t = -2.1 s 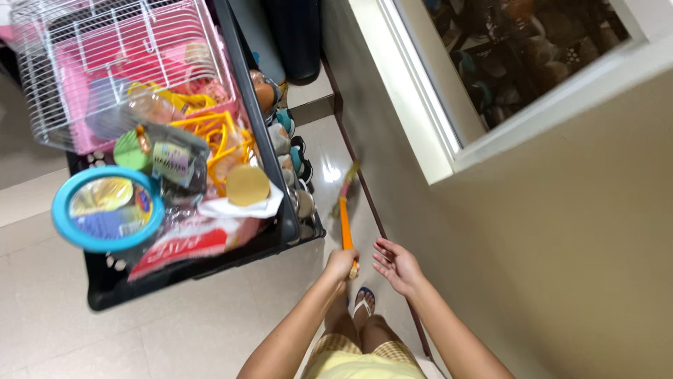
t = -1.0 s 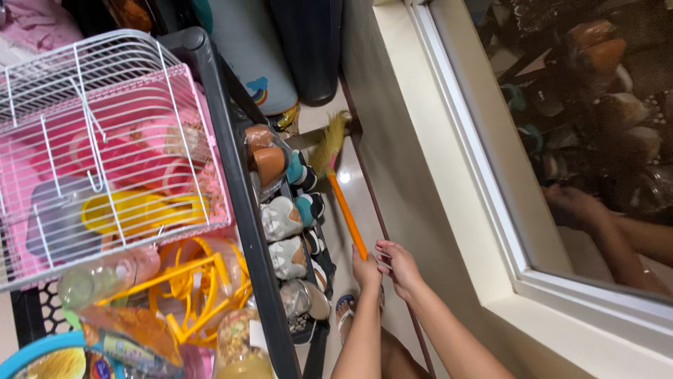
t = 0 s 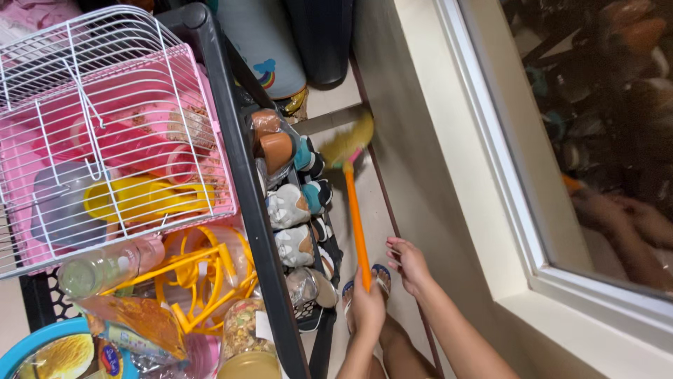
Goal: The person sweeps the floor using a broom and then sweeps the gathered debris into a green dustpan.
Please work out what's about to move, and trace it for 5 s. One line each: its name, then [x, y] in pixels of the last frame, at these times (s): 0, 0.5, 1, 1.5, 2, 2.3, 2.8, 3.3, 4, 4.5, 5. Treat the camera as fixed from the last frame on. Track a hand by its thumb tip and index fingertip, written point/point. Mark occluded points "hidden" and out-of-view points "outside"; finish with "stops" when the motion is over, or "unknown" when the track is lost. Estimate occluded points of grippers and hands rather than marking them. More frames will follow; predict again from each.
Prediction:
grass broom with orange handle: [351, 192] [365, 242] [374, 268] [366, 316] outside outside outside outside outside outside outside
left hand: [373, 281]/[359, 266] [367, 320]/[356, 303] [372, 327]/[365, 314] outside/[350, 367] outside outside outside outside outside outside outside
right hand: [395, 245]/[389, 239] [404, 265]/[397, 259] [413, 330]/[405, 320] outside outside outside outside outside outside outside outside

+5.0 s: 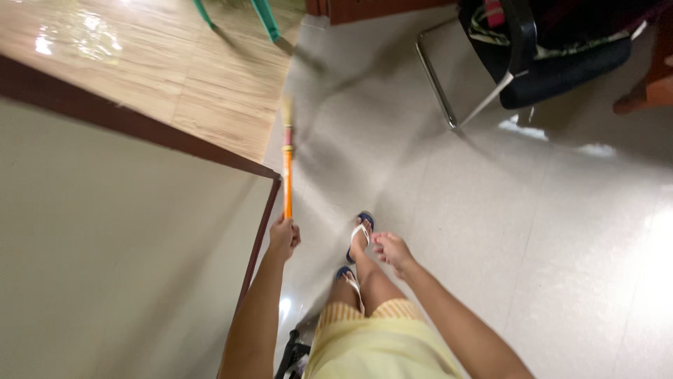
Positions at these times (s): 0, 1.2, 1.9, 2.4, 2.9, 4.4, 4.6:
grass broom with orange handle: [288, 160] [336, 23] outside [434, 20] [513, 61] [582, 250] [551, 284]
left hand: [291, 222]/[291, 214] [332, 75]/[329, 83] [370, 9]/[369, 15] [410, 47]/[405, 55] [445, 43]/[447, 46] [549, 215]/[548, 212] [527, 212]/[523, 211]
right hand: [377, 238]/[373, 237] [404, 98]/[399, 98] [444, 44]/[438, 44] [469, 55]/[465, 55] [481, 71]/[479, 69] [530, 226]/[530, 223] [551, 240]/[550, 237]

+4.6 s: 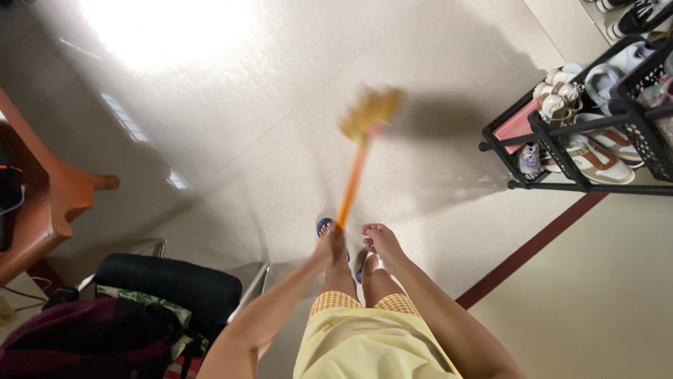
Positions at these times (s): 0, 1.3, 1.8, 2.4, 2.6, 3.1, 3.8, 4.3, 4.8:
grass broom with orange handle: [361, 156] [527, 132] [451, 40] [583, 119] [548, 111] outside outside outside outside
left hand: [340, 233]/[339, 231] [478, 162]/[477, 164] [441, 79]/[440, 83] [532, 131]/[535, 131] [523, 123]/[527, 128] [589, 42]/[573, 41] outside outside outside
right hand: [369, 231]/[364, 229] [508, 134]/[502, 136] [530, 100]/[523, 101] [578, 101]/[568, 102] [602, 99]/[593, 99] [607, 61]/[598, 62] outside outside outside

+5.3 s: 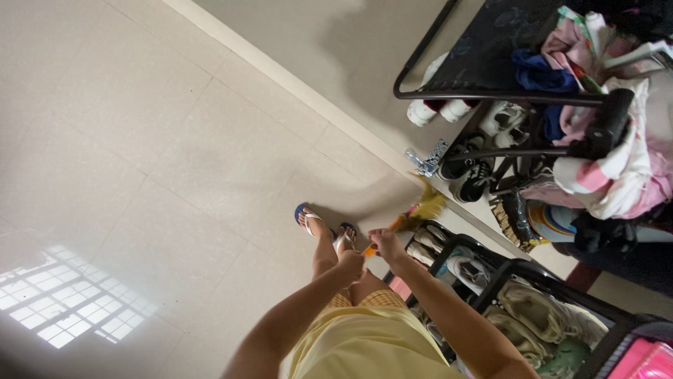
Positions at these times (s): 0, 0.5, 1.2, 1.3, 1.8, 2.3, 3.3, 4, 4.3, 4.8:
grass broom with orange handle: [397, 223] [230, 141] [221, 197] [189, 199] [152, 346] [241, 373] outside outside outside outside
left hand: [364, 254]/[367, 260] [255, 192]/[258, 195] [242, 224]/[249, 230] [228, 224]/[226, 228] [245, 329]/[245, 329] [253, 329]/[252, 327] outside outside outside outside
right hand: [374, 235]/[368, 236] [320, 214]/[317, 214] [252, 204]/[251, 208] [251, 203]/[251, 207] [227, 223]/[231, 226] [180, 301]/[185, 303] outside outside outside outside

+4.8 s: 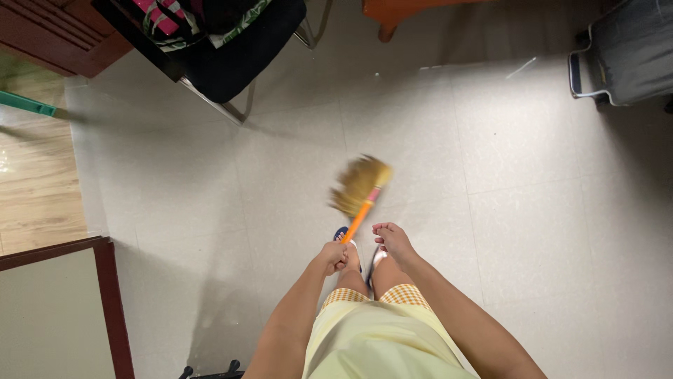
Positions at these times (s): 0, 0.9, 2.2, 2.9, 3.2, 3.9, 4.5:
grass broom with orange handle: [366, 207] [281, 108] outside outside outside outside outside
left hand: [344, 245]/[346, 247] [302, 149]/[304, 150] [287, 38]/[292, 44] outside outside outside outside
right hand: [380, 231]/[374, 229] [360, 103]/[356, 105] [322, 14]/[320, 18] outside outside outside outside

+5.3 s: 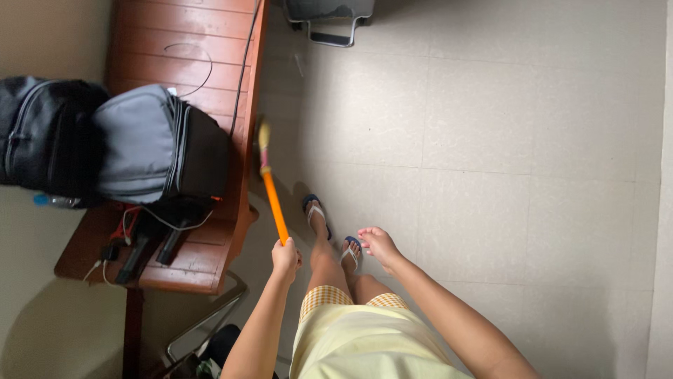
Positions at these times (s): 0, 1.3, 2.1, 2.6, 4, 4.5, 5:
grass broom with orange handle: [268, 179] [276, 87] outside outside [372, 123] [472, 45] [417, 116]
left hand: [289, 239]/[292, 242] [298, 120]/[302, 125] [283, 29]/[283, 35] outside [350, 109]/[350, 103] [389, 69]/[396, 60] [398, 88]/[395, 88]
right hand: [364, 234]/[359, 234] [330, 85]/[326, 90] [335, 23]/[332, 30] outside [380, 114]/[376, 117] [394, 123]/[391, 121] [446, 67]/[442, 68]

